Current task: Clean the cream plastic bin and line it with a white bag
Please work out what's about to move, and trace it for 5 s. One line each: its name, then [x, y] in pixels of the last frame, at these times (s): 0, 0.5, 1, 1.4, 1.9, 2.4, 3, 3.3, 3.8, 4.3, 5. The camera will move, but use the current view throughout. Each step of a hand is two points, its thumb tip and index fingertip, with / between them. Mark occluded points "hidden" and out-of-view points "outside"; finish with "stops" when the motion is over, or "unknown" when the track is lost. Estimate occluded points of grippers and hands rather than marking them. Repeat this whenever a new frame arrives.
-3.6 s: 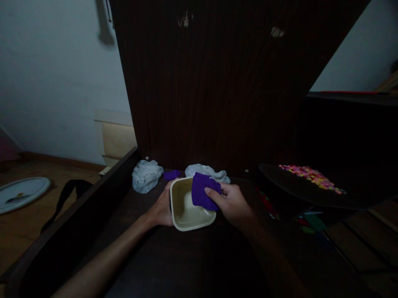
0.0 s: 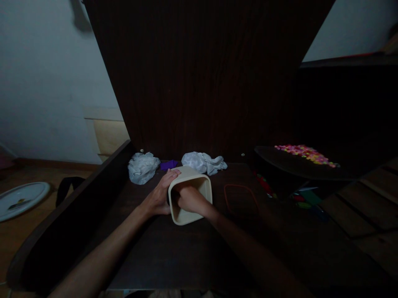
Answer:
purple cleaning cloth: hidden [194, 256] [184, 204] hidden hidden hidden [177, 207] [178, 211] [194, 205] [191, 197] hidden
left hand: [182, 207]/[177, 178] [182, 207]/[176, 177] [181, 207]/[175, 174] [183, 207]/[179, 176] [182, 205]/[176, 174] [183, 201]/[175, 173] [184, 205]/[176, 173] [184, 208]/[176, 173] [186, 210]/[180, 174] [187, 212]/[182, 176] [189, 218]/[183, 183]
right hand: [176, 198]/[172, 199] [199, 238]/[194, 243] [188, 208]/[184, 209] [183, 201]/[182, 203] [177, 198]/[173, 196] [175, 202]/[174, 205] [164, 250]/[169, 207] [171, 240]/[171, 211] [195, 226]/[191, 207] [182, 246]/[187, 203] [180, 249]/[182, 195]

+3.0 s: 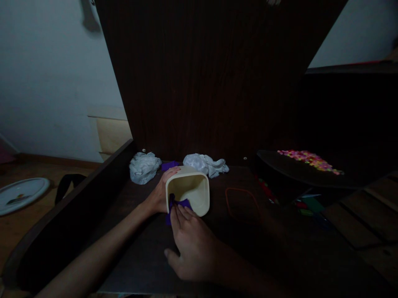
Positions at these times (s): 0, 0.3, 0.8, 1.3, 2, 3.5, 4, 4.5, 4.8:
cream plastic bin: [187, 193] [188, 193] [192, 195] [194, 195] [196, 201] [193, 200] [196, 201] [195, 198] [193, 198]
purple cleaning cloth: [177, 209] [179, 213] [195, 208] [192, 199] hidden [187, 218] [196, 212] [191, 197] hidden
left hand: [184, 207]/[178, 174] [184, 210]/[178, 174] [186, 213]/[182, 175] [188, 214]/[185, 178] [189, 220]/[185, 184] [187, 217]/[183, 179] [189, 217]/[186, 183] [190, 217]/[185, 182] [189, 218]/[183, 181]
right hand: [163, 253]/[170, 208] [171, 242]/[171, 213] [195, 229]/[192, 209] [181, 249]/[187, 205] [179, 252]/[183, 197] [180, 249]/[177, 220] [186, 272]/[191, 214] [169, 252]/[179, 208] [163, 245]/[177, 203]

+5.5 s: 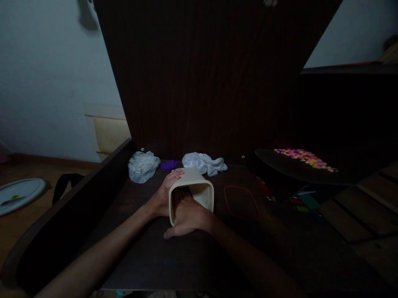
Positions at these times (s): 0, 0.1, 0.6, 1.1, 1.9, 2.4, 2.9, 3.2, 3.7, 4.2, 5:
purple cleaning cloth: hidden hidden [185, 203] [188, 214] [191, 196] [189, 197] [188, 198] [187, 198] [187, 213] [192, 200] [188, 193]
right hand: [163, 240]/[169, 199] [162, 240]/[165, 199] [166, 274]/[170, 205] [181, 267]/[178, 216] [181, 247]/[184, 199] [179, 236]/[176, 198] [166, 240]/[170, 198] [167, 254]/[170, 200] [182, 227]/[176, 214] [189, 248]/[185, 206] [173, 240]/[175, 195]

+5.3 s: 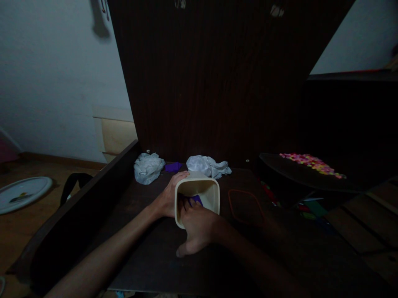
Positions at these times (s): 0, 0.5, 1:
purple cleaning cloth: [194, 202] [194, 217] [195, 201]
right hand: [179, 250]/[177, 203] [190, 229]/[182, 217] [188, 249]/[186, 204]

